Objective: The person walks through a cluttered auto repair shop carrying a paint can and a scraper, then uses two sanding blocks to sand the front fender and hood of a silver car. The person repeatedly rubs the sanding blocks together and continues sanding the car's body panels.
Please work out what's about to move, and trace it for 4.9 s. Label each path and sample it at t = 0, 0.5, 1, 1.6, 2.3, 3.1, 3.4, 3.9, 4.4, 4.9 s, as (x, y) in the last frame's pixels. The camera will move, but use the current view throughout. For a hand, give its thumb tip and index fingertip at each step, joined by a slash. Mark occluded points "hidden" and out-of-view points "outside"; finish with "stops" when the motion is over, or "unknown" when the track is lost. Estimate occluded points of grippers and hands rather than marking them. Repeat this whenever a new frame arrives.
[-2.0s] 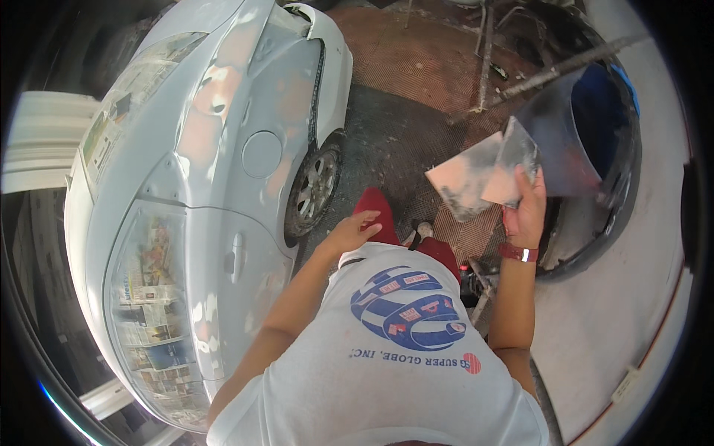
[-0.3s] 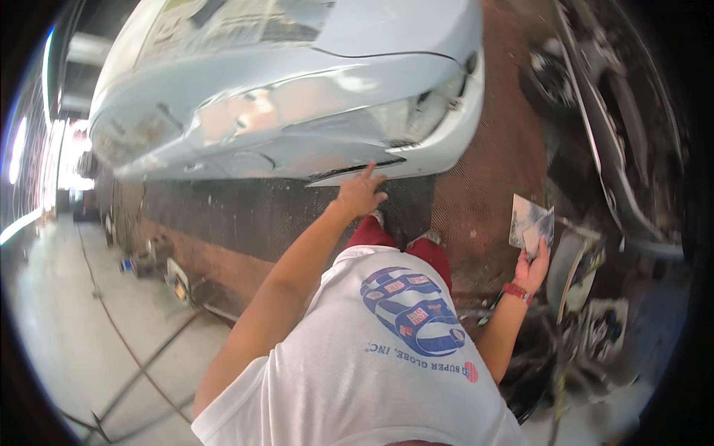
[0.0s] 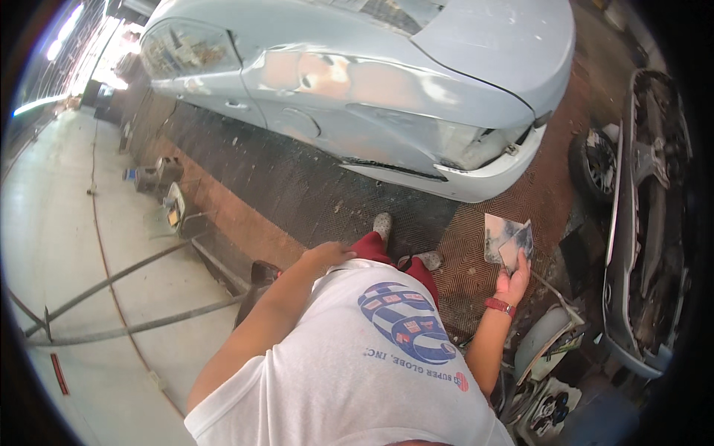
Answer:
metal putty scraper with pink filler: (499, 236) (445, 211) (317, 197) (246, 189) (282, 172) hidden hidden hidden hidden hidden
metal putty scraper with pink filler: (517, 246) (469, 214) (333, 185) (254, 167) (286, 159) hidden hidden hidden hidden (342, 171)
left hand: (354, 257)/(352, 254) (322, 266)/(317, 272) (287, 271)/(292, 270) (272, 260)/(278, 260) (241, 169)/(247, 171) (277, 112)/(282, 121) (261, 122)/(277, 125) (258, 122)/(276, 125) (293, 117)/(293, 122) (266, 131)/(288, 137)
right hand: (523, 250)/(526, 252) (470, 214)/(484, 209) (329, 184)/(344, 174) (248, 165)/(258, 157) (284, 157)/(291, 149) (360, 239)/(374, 235) (381, 232)/(393, 229) (386, 227)/(398, 224) (392, 231)/(405, 229) (342, 174)/(346, 166)

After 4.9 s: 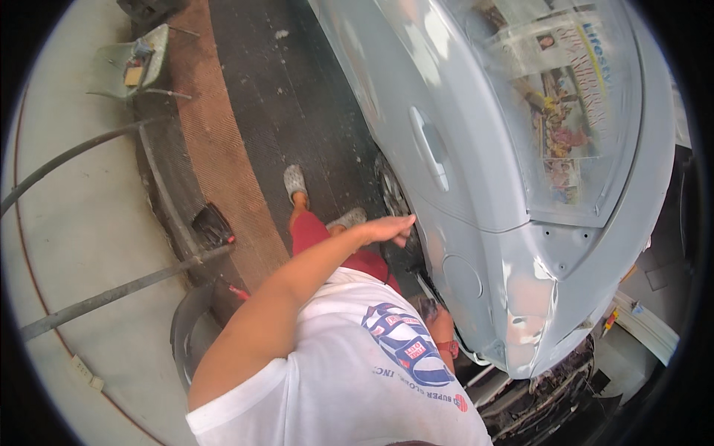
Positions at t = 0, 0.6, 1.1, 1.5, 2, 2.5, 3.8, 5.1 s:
metal putty scraper with pink filler: hidden (248, 118) (167, 102) (133, 105) (141, 18) (123, 0) (96, 10) (103, 8)
metal putty scraper with pink filler: (428, 310) (309, 114) (218, 51) (157, 61) outside outside outside outside
left hand: (414, 214)/(413, 222) (232, 129)/(249, 118) (163, 120)/(175, 97) (127, 77)/(145, 69) (152, 3)/(157, 6) outside (97, 10)/(99, 0) (104, 8)/(108, 7)
right hand: (429, 316)/(433, 307) (319, 111)/(336, 92) (209, 39)/(232, 30) (157, 44)/(173, 27) outside outside outside outside

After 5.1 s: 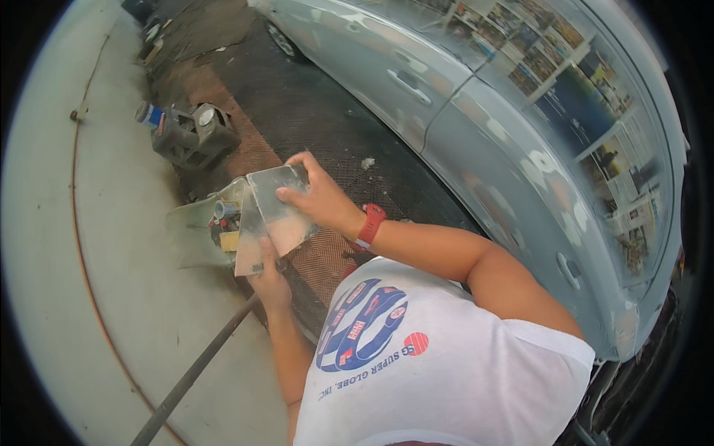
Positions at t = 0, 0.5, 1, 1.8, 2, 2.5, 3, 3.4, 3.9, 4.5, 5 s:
metal putty scraper with pink filler: (251, 234) (265, 226) (267, 241) (291, 189) (306, 161) (295, 148) (218, 115) (234, 90) (282, 62) (291, 32) (288, 30)
metal putty scraper with pink filler: (282, 206) (289, 205) (287, 218) (333, 160) (353, 138) (330, 105) (240, 104) (253, 77) (300, 54) (309, 28) (304, 27)
left hand: (264, 240)/(254, 229) (286, 227)/(278, 224) (245, 243)/(267, 215) (304, 195)/(290, 180) (311, 170)/(296, 158) (300, 152)/(294, 146) (201, 117)/(228, 102) (233, 100)/(236, 97) (247, 22)/(245, 17) outside outside
right hand: (284, 188)/(293, 161) (284, 195)/(288, 167) (283, 208)/(288, 191) (332, 139)/(335, 133) (354, 123)/(352, 122) (326, 92)/(330, 85) (237, 93)/(248, 88) (252, 66)/(259, 68) (300, 48)/(306, 49) (311, 24)/(319, 26) (306, 24)/(314, 25)

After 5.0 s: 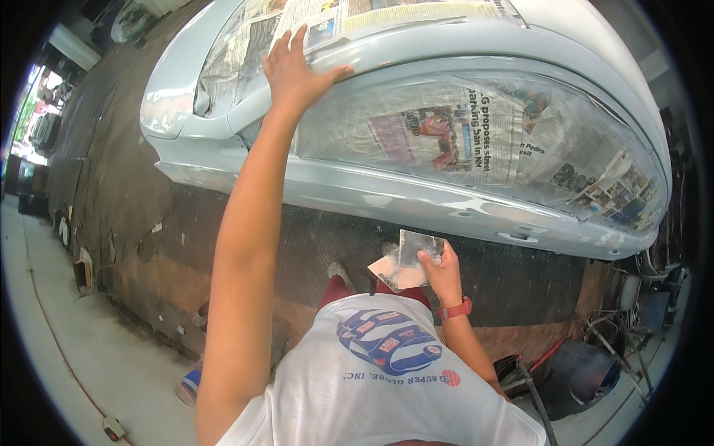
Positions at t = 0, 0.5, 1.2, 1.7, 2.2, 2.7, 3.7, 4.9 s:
metal putty scraper with pink filler: (389, 269) (387, 270) (395, 269) (336, 249) (359, 288) (350, 322) (376, 330) (382, 344)
metal putty scraper with pink filler: (419, 258) (420, 266) (422, 252) (375, 226) (379, 270) (389, 323) (396, 293) (408, 316)
left hand: (349, 71)/(301, 27) (375, 117)/(355, 70) (311, 127)/(274, 108) (335, 262)/(344, 249) (371, 288)/(373, 277) (358, 325)/(352, 324) (377, 350)/(337, 335) (405, 333)/(388, 315)
right hand: (420, 252)/(425, 244) (423, 260)/(429, 252) (422, 253)/(431, 236) (377, 217)/(389, 200) (378, 257)/(379, 234) (395, 325)/(382, 316) (397, 282)/(391, 272) (401, 310)/(397, 288)

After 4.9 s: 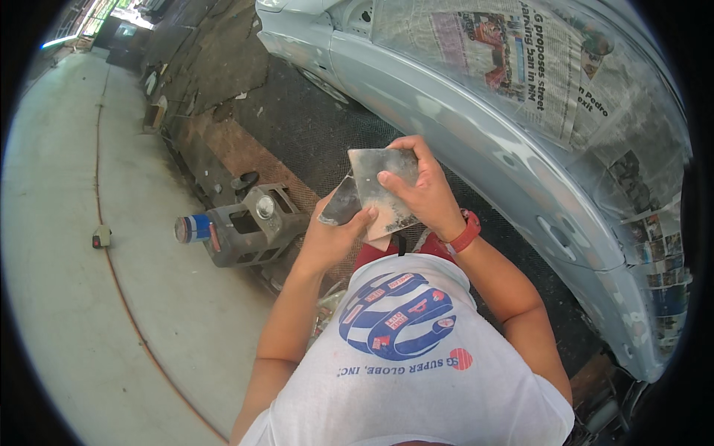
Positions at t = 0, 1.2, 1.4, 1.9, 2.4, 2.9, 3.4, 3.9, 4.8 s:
metal putty scraper with pink filler: (347, 209) (321, 198) (325, 197) (315, 203) (310, 201) (322, 190) (333, 223) (321, 198) (339, 237)
metal putty scraper with pink filler: (386, 188) (381, 178) (388, 165) (368, 172) (352, 185) (379, 155) (353, 181) (356, 181) (363, 185)
left hand: (376, 211)/(372, 185) (351, 201)/(347, 183) (347, 190)/(336, 162) (348, 201)/(348, 185) (347, 212)/(342, 190) (341, 191)/(340, 178) (354, 211)/(349, 185) (348, 186)/(347, 183) (343, 186)/(338, 193)
right hand: (381, 175)/(390, 151) (380, 160)/(392, 135) (385, 145)/(402, 127) (364, 157)/(379, 128) (352, 171)/(357, 137) (367, 147)/(381, 123) (357, 166)/(362, 134) (354, 163)/(367, 134) (359, 170)/(372, 141)

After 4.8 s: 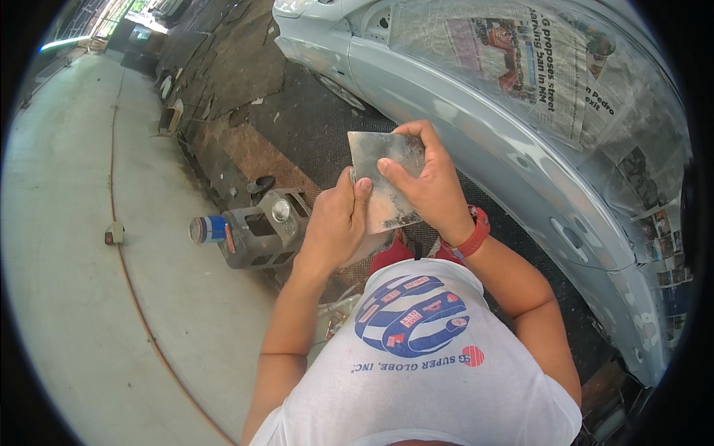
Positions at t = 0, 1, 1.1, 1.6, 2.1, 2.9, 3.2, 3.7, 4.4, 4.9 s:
metal putty scraper with pink filler: (363, 229) (352, 191) (352, 194) (348, 206) (345, 217) (254, 169) (233, 161) (192, 159) (171, 150) (127, 181)
metal putty scraper with pink filler: (387, 178) (409, 151) (403, 158) (390, 174) (377, 173) (234, 157) (304, 120) hidden hidden (241, 79)
left hand: (368, 179)/(362, 187) (373, 201)/(363, 161) (379, 201)/(364, 159) (382, 220)/(361, 172) (367, 221)/(360, 194) (254, 168)/(259, 171) (233, 166)/(233, 161) (191, 159)/(192, 161) (169, 153)/(169, 157) (127, 182)/(126, 188)
right hand: (384, 164)/(396, 137) (405, 134)/(417, 115) (398, 138)/(409, 117) (382, 161)/(389, 131) (372, 159)/(376, 137) (251, 148)/(235, 146) (304, 121)/(303, 120) (366, 114)/(371, 112) (266, 69)/(269, 63) (237, 81)/(241, 76)

